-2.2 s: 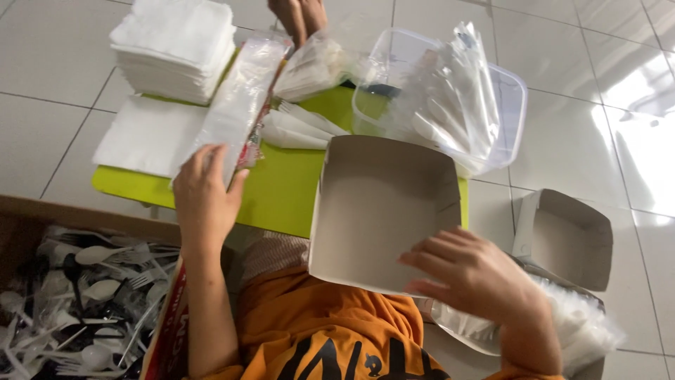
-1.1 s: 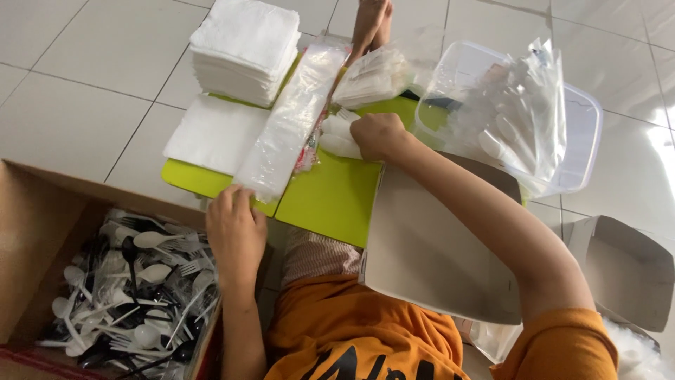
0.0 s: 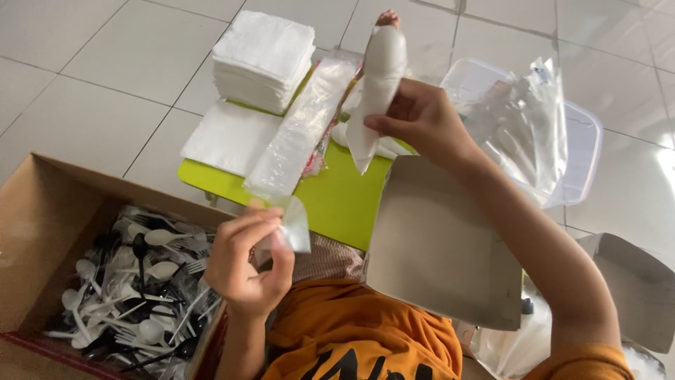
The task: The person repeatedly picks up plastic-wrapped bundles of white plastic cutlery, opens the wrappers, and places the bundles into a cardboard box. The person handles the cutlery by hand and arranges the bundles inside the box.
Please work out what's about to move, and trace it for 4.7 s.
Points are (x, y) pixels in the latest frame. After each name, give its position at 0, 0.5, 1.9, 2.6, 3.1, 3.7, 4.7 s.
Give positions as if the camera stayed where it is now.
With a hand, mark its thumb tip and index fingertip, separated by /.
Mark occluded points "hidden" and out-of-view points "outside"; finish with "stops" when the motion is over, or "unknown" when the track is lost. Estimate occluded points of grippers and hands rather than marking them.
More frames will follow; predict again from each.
napkin-wrapped white cutlery bundle: (378, 95) (486, 120) (440, 117) (437, 124) (439, 131) (400, 117) (413, 135)
clear plastic sleeve: (289, 224) (361, 212) (356, 221) (377, 209) (365, 221) (354, 224) (360, 217)
left hand: (278, 231)/(272, 223) (355, 200)/(363, 196) (385, 219)/(368, 206) (399, 195)/(390, 184) (381, 198)/(386, 191) (375, 188)/(371, 174) (369, 191)/(364, 175)
right hand: (369, 123)/(367, 102) (470, 133)/(463, 110) (427, 137)/(418, 119) (410, 144)/(406, 126) (406, 158)/(399, 133) (395, 168)/(391, 150) (362, 191)/(361, 166)

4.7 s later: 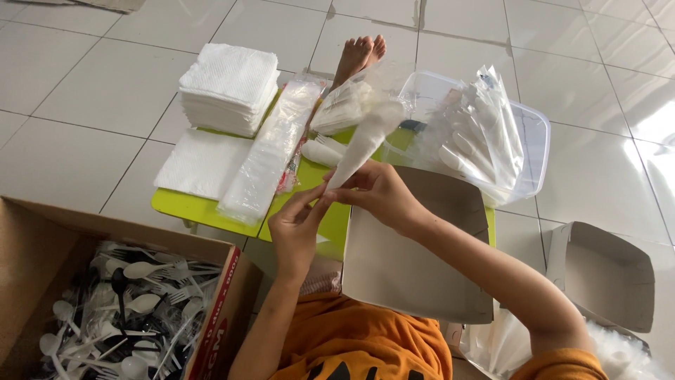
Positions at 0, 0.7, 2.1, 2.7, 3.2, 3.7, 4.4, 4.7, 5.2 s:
napkin-wrapped white cutlery bundle: (365, 142) (415, 136) (428, 158) (382, 147) (354, 171) (320, 200) (282, 202) (278, 190) (306, 173)
clear plastic sleeve: (325, 224) (327, 215) (337, 222) (334, 224) (329, 224) (322, 222) (287, 202) (280, 190) (309, 174)
left hand: (331, 198)/(326, 184) (316, 203)/(318, 190) (342, 207)/(351, 195) (333, 203)/(324, 184) (329, 209)/(296, 163) (333, 203)/(295, 148) (265, 175)/(261, 166) (266, 152)/(267, 144) (287, 129)/(304, 139)
right hand: (323, 198)/(321, 175) (363, 184)/(361, 167) (366, 194)/(362, 173) (346, 198)/(339, 167) (385, 170)/(393, 115) (333, 195)/(328, 180) (359, 113)/(352, 104) (402, 71)/(391, 76) (381, 89)/(384, 87)

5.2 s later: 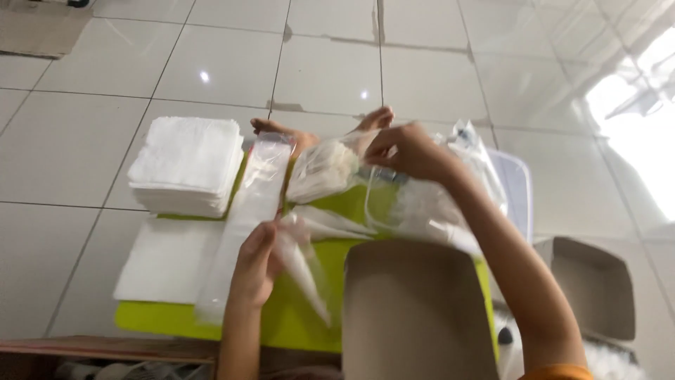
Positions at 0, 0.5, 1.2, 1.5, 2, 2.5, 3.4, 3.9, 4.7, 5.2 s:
napkin-wrapped white cutlery bundle: (298, 269) (288, 284) (301, 348) (306, 353) (324, 331) (343, 329) (309, 315) (385, 264) (389, 270) (396, 267)
clear plastic sleeve: (302, 269) (294, 292) (303, 357) (307, 355) (327, 334) (349, 331) (313, 321) (383, 266) (390, 271) (401, 269)
paper-wrapped toothpick: hidden hidden hidden (354, 152) (424, 248) (397, 338) hidden hidden hidden hidden
left hand: (271, 227)/(291, 226) (262, 270)/(268, 250) (288, 365)/(300, 299) (297, 364)/(315, 314) (316, 360)/(328, 310) (341, 372)/(352, 316) outside/(328, 321) (348, 338)/(331, 272) (391, 310)/(393, 299) (399, 305)/(396, 291)
right hand: (366, 164)/(369, 160) (339, 178)/(331, 155) (348, 143)/(343, 151) (358, 146)/(358, 150) (442, 246)/(452, 235) (435, 329)/(427, 318) outside/(353, 297) (415, 295)/(417, 282) (419, 287)/(418, 268) (459, 273)/(460, 263)

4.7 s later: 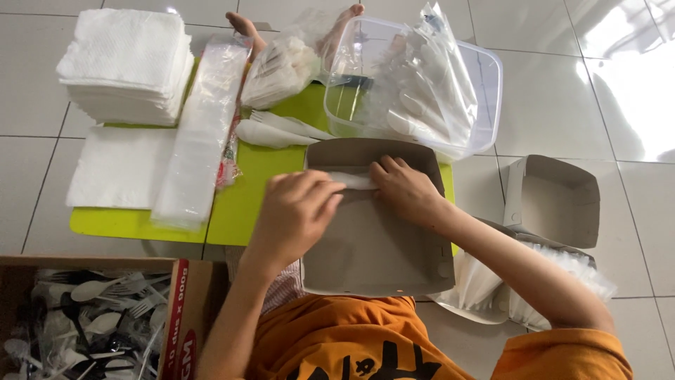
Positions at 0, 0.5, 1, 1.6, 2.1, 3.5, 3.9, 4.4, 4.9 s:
white cutlery bundle in clear sleeve: hidden hidden (439, 100) (313, 99) (238, 192) (305, 264) (307, 268) (306, 269) (302, 261)
paper-wrapped toothpick: hidden hidden hidden hidden (299, 42) (360, 247) (353, 250) (320, 258) (316, 248)
left hand: (339, 198)/(343, 189) (357, 207)/(355, 195) (388, 151)/(393, 127) (289, 95)/(287, 68) (228, 202)/(230, 194) (297, 273)/(300, 257) (293, 277)/(300, 256) (294, 267)/(301, 250) (292, 262)/(296, 254)
right hand: (380, 195)/(379, 176) (415, 172)/(417, 162) (445, 113)/(453, 87) (377, 104)/(362, 79) (294, 52)/(305, 55) (393, 255)/(399, 242) (385, 258)/(388, 250) (350, 261)/(347, 255) (340, 246)/(335, 237)

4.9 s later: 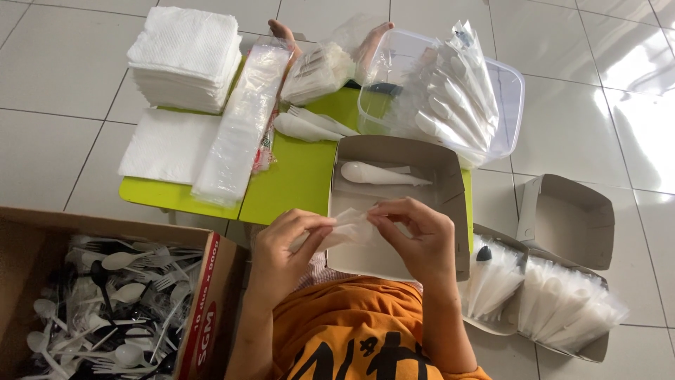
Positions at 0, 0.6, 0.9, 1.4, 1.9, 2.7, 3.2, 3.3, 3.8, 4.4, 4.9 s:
white cutlery bundle in clear sleeve: (340, 230) (328, 228) (319, 229) (330, 226) (346, 237) (371, 175) (378, 157) (379, 160) (370, 175) (379, 179) (382, 179)
left hand: (330, 230)/(335, 223) (331, 232)/(333, 215) (338, 244)/(331, 205) (336, 232)/(333, 206) (362, 233)/(363, 219) (397, 189)/(368, 136) (378, 156)/(365, 113) (380, 158)/(372, 122) (364, 171)/(369, 137) (362, 190)/(377, 163) (398, 159)/(406, 111)
right hand: (375, 220)/(372, 211) (342, 223)/(346, 220) (331, 221)/(336, 217) (321, 228)/(325, 220) (344, 281)/(353, 203) (418, 168)/(416, 164) (429, 183)/(438, 167) (429, 184)/(440, 170) (407, 184)/(408, 168) (420, 192)/(416, 163) (470, 112)/(491, 68)

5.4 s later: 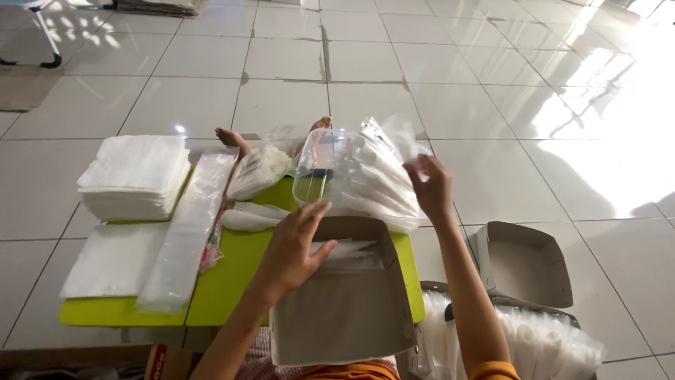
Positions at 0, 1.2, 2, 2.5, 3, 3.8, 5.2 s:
white cutlery bundle in clear sleeve: (406, 148) (218, 302) (224, 311) (225, 295) (260, 300) (264, 315) (317, 245)
paper-wrapped toothpick: hidden hidden hidden (289, 141) (312, 241) (275, 290) hidden
left hand: (335, 242)/(331, 203) (208, 306)/(207, 300) (217, 318)/(223, 304) (213, 312)/(227, 286) (251, 316)/(264, 302) (261, 334)/(270, 302) (295, 264)/(304, 255)
right hand: (404, 164)/(412, 160) (263, 177)/(267, 155) (276, 152)/(290, 156) (312, 134)/(300, 131) (344, 224)/(340, 217) (265, 314)/(267, 311) (333, 268)/(338, 242)

